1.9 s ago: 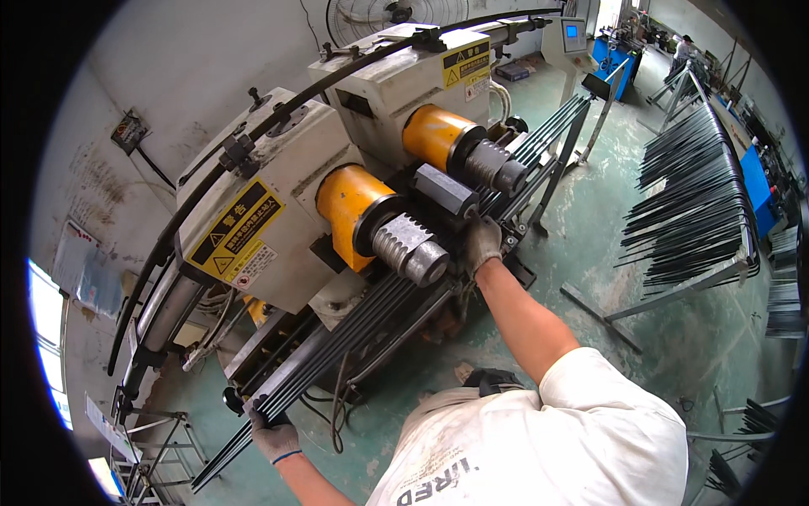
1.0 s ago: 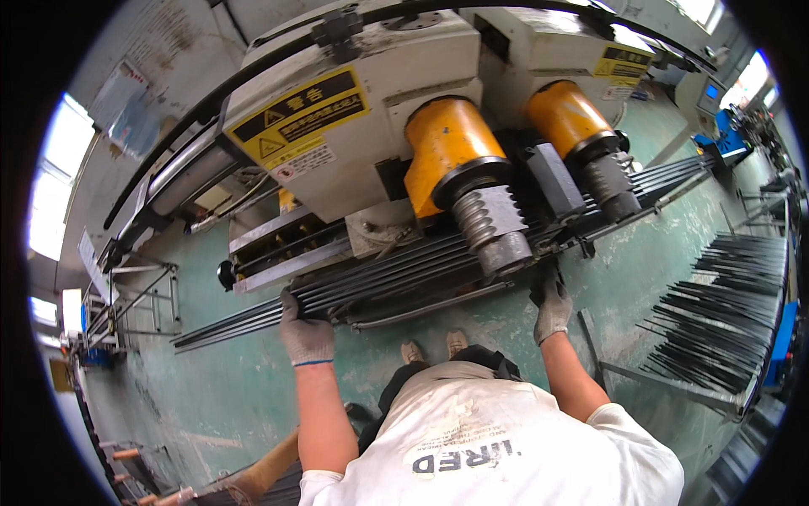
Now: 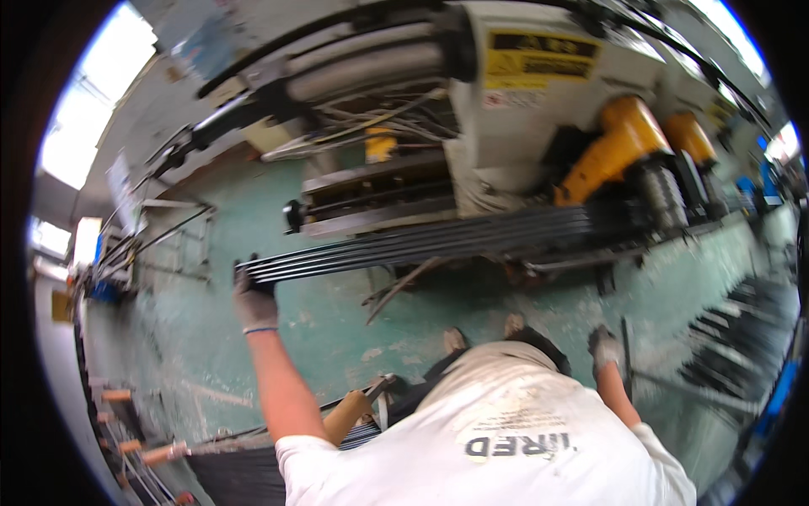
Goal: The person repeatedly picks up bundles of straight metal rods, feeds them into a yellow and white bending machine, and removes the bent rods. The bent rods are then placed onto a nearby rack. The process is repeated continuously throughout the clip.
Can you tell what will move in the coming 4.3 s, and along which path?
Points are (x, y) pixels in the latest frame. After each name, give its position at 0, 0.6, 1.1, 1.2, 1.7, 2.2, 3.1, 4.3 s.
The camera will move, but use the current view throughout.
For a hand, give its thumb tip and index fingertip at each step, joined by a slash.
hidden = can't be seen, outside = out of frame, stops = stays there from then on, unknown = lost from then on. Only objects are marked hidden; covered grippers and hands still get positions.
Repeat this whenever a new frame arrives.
bundle of dark metal rods: (613, 221) (594, 238) (583, 256) (578, 251) (642, 217) (657, 205) (702, 212) (689, 210)
left hand: (237, 273)/(236, 260) (226, 301)/(239, 281) (431, 272)/(442, 261) (432, 269)/(441, 259) (409, 254)/(431, 246) (381, 229)/(394, 208) unknown
right hand: (600, 323)/(594, 332) (582, 294)/(581, 303) (593, 301)/(597, 299) (596, 296)/(597, 298) (667, 249)/(661, 246) (677, 200)/(666, 195) (673, 185)/(669, 180) (672, 184)/(666, 179)

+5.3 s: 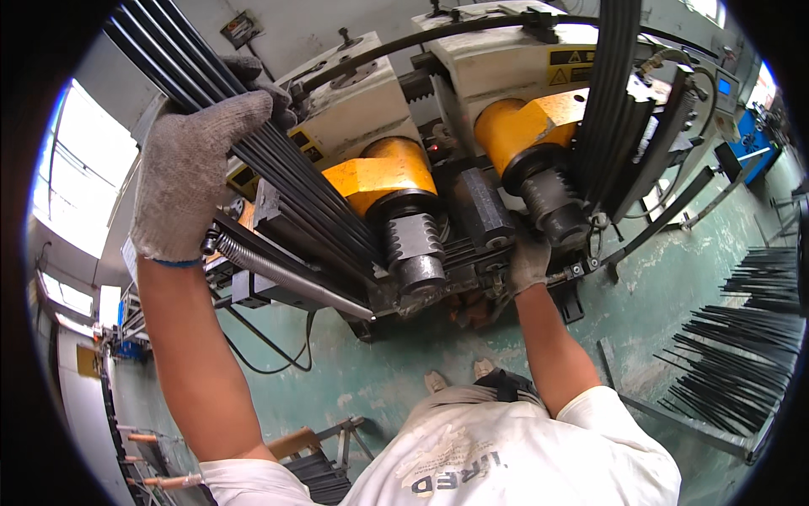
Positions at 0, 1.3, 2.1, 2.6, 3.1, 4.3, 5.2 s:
bundle of dark metal rods: (474, 257) (489, 246) outside hidden hidden hidden hidden
left hand: (243, 120)/(259, 100) (262, 107)/(267, 105) unknown
right hand: (512, 220)/(512, 208) (525, 221)/(520, 213) (321, 425)/(320, 415) unknown

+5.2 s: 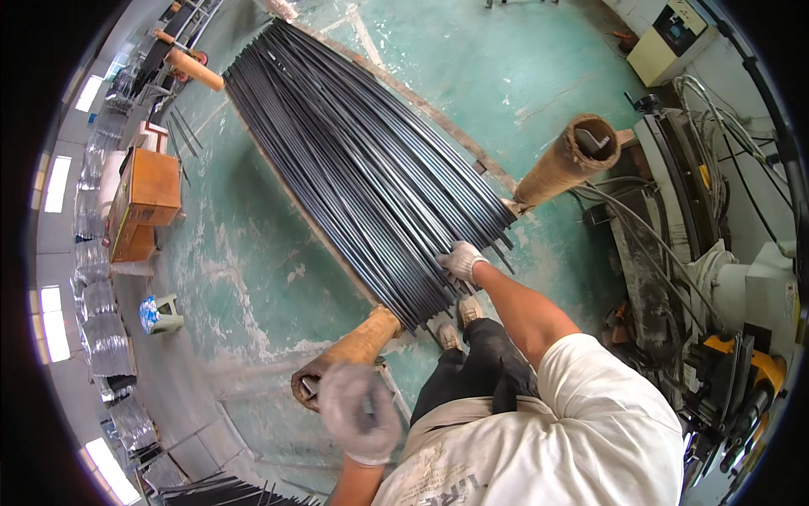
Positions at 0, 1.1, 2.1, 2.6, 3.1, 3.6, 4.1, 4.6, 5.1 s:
bundle of dark metal rods: (379, 177) (617, 435) (736, 409) (726, 411) (727, 403) (723, 405) (724, 409) (732, 387) (734, 389)
left hand: (370, 379)/(365, 372) (585, 319)/(589, 326) (763, 224)/(762, 227) (744, 263)/(741, 272) (737, 199)/(738, 207) (743, 219)/(745, 228) (742, 242)/(742, 246) (750, 286)/(748, 287) (699, 113)/(705, 123)
right hand: (435, 256)/(446, 259) (635, 478)/(637, 479) (722, 444)/(720, 436) (724, 426)/(720, 418) (724, 419)/(720, 411) (721, 417)/(720, 408) (720, 433)/(716, 420) (703, 432)/(699, 427) (661, 418)/(656, 416)

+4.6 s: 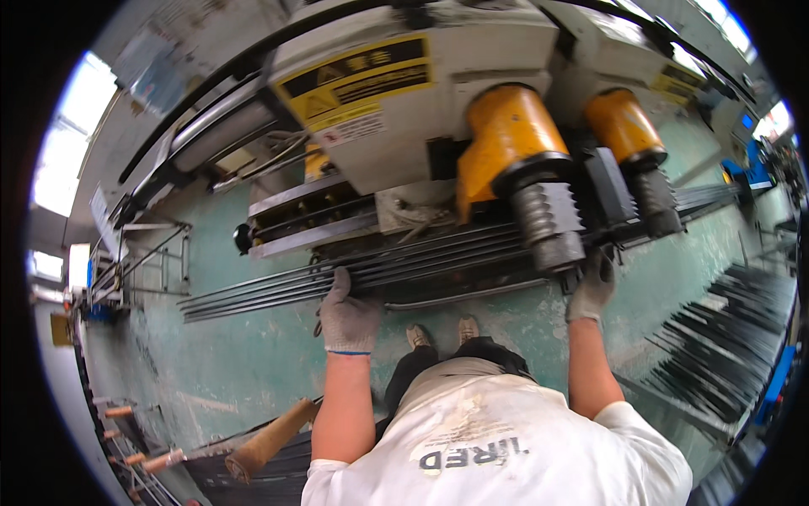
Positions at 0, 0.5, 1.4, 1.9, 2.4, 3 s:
bundle of dark metal rods: (518, 243) (526, 232) (543, 236) (510, 284) (506, 249) (590, 225)
left hand: (335, 269)/(348, 253) (203, 299)/(210, 289) (176, 312)/(187, 294) (308, 321)/(322, 309) (341, 308)/(347, 299) (261, 305)/(279, 279)
right hand: (599, 253)/(592, 249) (555, 313)/(548, 320) (522, 317)/(521, 327) (543, 300)/(545, 301) (542, 298)/(543, 297) (623, 226)/(606, 218)

